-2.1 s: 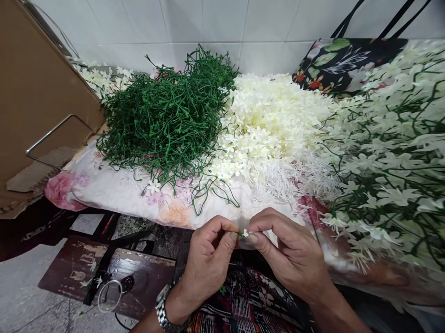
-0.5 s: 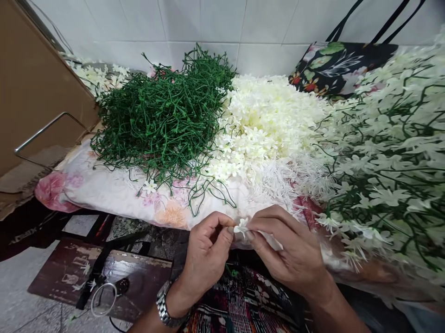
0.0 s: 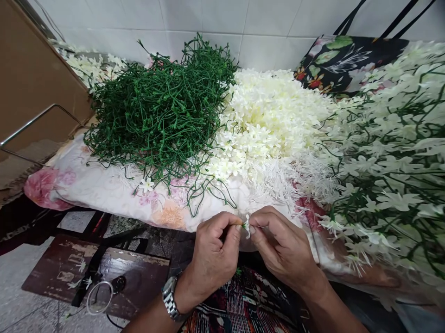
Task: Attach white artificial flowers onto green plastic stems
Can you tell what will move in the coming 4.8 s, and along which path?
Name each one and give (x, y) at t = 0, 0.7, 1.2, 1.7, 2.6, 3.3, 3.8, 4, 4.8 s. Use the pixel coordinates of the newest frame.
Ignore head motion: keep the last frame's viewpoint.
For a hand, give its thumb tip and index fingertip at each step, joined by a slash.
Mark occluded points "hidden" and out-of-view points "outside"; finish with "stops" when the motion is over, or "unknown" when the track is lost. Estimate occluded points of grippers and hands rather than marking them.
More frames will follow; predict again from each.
green forked plastic stem: (241, 226) (240, 224) (240, 223) (240, 221) hidden (209, 189) (214, 176) (216, 171) (224, 215)
white artificial flower: (247, 226) (247, 223) (247, 224) (244, 221) (216, 232) (208, 179) (217, 167) (221, 162) (226, 204)
left hand: (235, 224)/(242, 234) (237, 222)/(244, 233) (236, 225)/(246, 239) (236, 222)/(245, 232) (249, 237)/(247, 245) (223, 180)/(225, 180) (226, 173)/(241, 172) (231, 169)/(235, 168) (259, 220)/(242, 222)
right hand: (255, 224)/(249, 231) (253, 221)/(248, 227) (254, 220)/(250, 227) (252, 221)/(246, 223) (258, 249)/(243, 237) (266, 209)/(260, 215) (275, 207)/(266, 210) (275, 208)/(267, 209) (257, 222)/(248, 213)

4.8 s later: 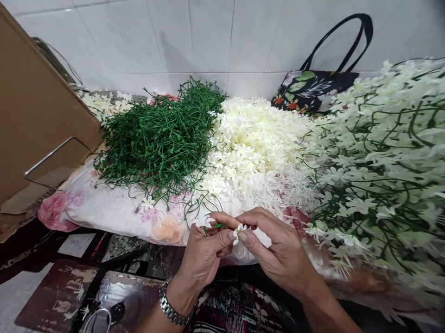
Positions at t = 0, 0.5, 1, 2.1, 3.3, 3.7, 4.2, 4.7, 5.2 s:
green forked plastic stem: (216, 226) (236, 244) (232, 245) (230, 246) (214, 237) (212, 220) (210, 202) (211, 205) (212, 208)
white artificial flower: (219, 217) (224, 247) (219, 248) (218, 243) (207, 251) (208, 233) (215, 195) (227, 212) (218, 202)
white artificial flower: (239, 233) (250, 235) (248, 240) (248, 239) (232, 237) (229, 227) hidden hidden hidden
small stack of white petals: hidden (271, 244) hidden hidden (262, 243) (264, 246) hidden hidden hidden
left hand: (244, 229)/(233, 232) (255, 244)/(247, 245) (246, 241)/(243, 253) (250, 246)/(242, 256) (225, 233)/(227, 241) (224, 218)/(224, 229) (221, 195)/(223, 204) (237, 210)/(239, 212) (222, 204)/(225, 194)
right hand: (245, 231)/(237, 223) (257, 232)/(255, 243) (254, 236)/(253, 248) (256, 233)/(253, 246) (261, 245)/(260, 249) (266, 235)/(264, 250) (260, 208)/(263, 227) (245, 196)/(244, 208) (265, 201)/(261, 207)

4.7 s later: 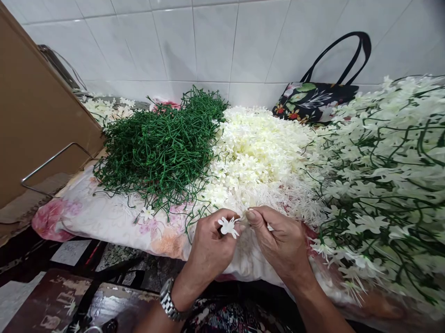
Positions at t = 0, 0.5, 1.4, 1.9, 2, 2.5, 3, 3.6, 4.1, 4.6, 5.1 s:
green forked plastic stem: (212, 218) (213, 221) hidden hidden hidden hidden (223, 246) (232, 251) (229, 253) (241, 257) (251, 268)
white artificial flower: (229, 227) (219, 215) (205, 236) (210, 242) (213, 246) (212, 252) (211, 247) (220, 254) (217, 249) (226, 270) (242, 290)
white artificial flower: hidden hidden (238, 239) (241, 240) (242, 242) (243, 245) (246, 248) (250, 256) (253, 258) (265, 262) (259, 266)
small stack of white petals: hidden hidden hidden (276, 264) (272, 264) (269, 263) (273, 265) (275, 269) (277, 269) (286, 270) hidden
left hand: (239, 225)/(241, 227) (224, 217)/(226, 206) (229, 233)/(231, 236) (234, 236)/(235, 237) (236, 238)/(237, 239) (236, 242)/(241, 244) (236, 244)/(242, 245) (246, 250)/(250, 257) (247, 254)/(249, 260) (242, 258)/(260, 259) (239, 280)/(253, 289)
right hand: (248, 211)/(247, 223) (269, 217)/(265, 223) (260, 232)/(257, 240) (259, 248)/(252, 253) (256, 247)/(249, 254) (256, 244)/(249, 253) (258, 250)/(252, 257) (255, 252)/(250, 260) (254, 260)/(248, 251) (263, 261)/(263, 265) (263, 268)/(257, 272)

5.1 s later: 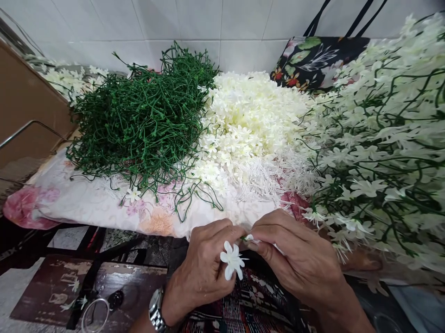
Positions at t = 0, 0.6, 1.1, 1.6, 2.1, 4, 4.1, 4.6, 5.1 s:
white artificial flower: (232, 260) (232, 248) (223, 243) (234, 249) (233, 241) hidden hidden hidden hidden
white artificial flower: (249, 237) (242, 233) (244, 233) (245, 230) (244, 228) hidden hidden hidden hidden
green forked plastic stem: (207, 194) (207, 194) (207, 194) (207, 194) (207, 194) (217, 203) (223, 209) (228, 216) (249, 216)
left hand: (229, 251)/(244, 258) (230, 246)/(226, 252) (232, 239)/(227, 253) (234, 241)/(232, 254) (234, 235)/(237, 250) (206, 208)/(219, 214) (210, 212)/(224, 217) (199, 207)/(210, 214) (201, 215)/(214, 206)
right hand: (253, 239)/(247, 243) (245, 232)/(240, 238) (261, 238)/(255, 229) (252, 230)/(248, 237) (250, 227)/(246, 235) (270, 249)/(264, 235) (240, 222)/(238, 223) (243, 220)/(242, 233) (256, 219)/(257, 233)

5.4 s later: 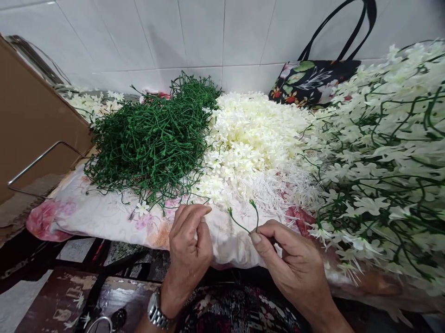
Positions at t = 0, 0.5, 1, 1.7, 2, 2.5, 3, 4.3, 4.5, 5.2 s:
green forked plastic stem: (250, 230) (255, 232) (217, 238) (193, 222) (195, 220) (190, 224) (203, 230) (205, 226) (216, 232) (240, 230)
white artificial flower: hidden hidden hidden hidden hidden hidden (219, 226) (224, 229) (232, 235) (254, 235)
left hand: (199, 218)/(215, 212) (206, 238)/(221, 238) (229, 243)/(236, 246) (204, 227)/(204, 227) (206, 220)/(207, 223) (198, 224)/(201, 221) (211, 228)/(217, 234) (212, 227)/(213, 238) (221, 231)/(227, 243) (241, 233)/(249, 243)
right hand: (255, 232)/(256, 246) (261, 233)/(261, 245) (232, 248)/(226, 262) (234, 204)/(233, 216) (231, 205)/(233, 218) (227, 210)/(225, 213) (227, 223)/(224, 232) (260, 226)/(253, 228) (260, 228)/(252, 223) (265, 230)/(251, 216)

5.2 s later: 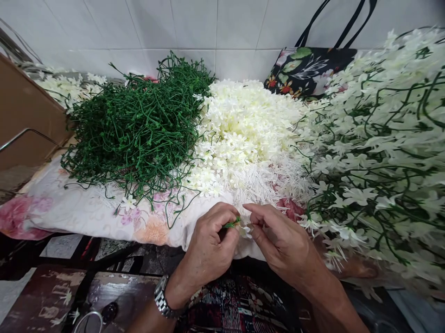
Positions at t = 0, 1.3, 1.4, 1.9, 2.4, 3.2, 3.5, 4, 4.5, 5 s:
green forked plastic stem: (231, 224) (218, 218) (219, 217) (220, 219) (214, 222) (215, 238) (210, 231) (215, 236) (208, 230) (212, 232)
white artificial flower: (244, 228) (240, 223) (241, 225) (240, 225) (239, 227) (239, 236) (236, 232) (237, 234) (234, 232) (244, 232)
left hand: (231, 226)/(239, 236) (232, 221)/(236, 228) (232, 222)/(236, 228) (238, 222)/(236, 231) (240, 227)/(234, 224) (239, 232)/(242, 239) (236, 230)/(234, 233) (236, 231)/(239, 239) (231, 229)/(233, 234) (230, 230)/(238, 230)
right hand: (255, 223)/(242, 209) (250, 221)/(248, 226) (250, 222)/(248, 225) (250, 225)/(246, 228) (250, 227)/(246, 231) (248, 233)/(241, 238) (244, 232)/(239, 235) (246, 233)/(240, 238) (244, 234)/(239, 229) (249, 232)/(246, 235)

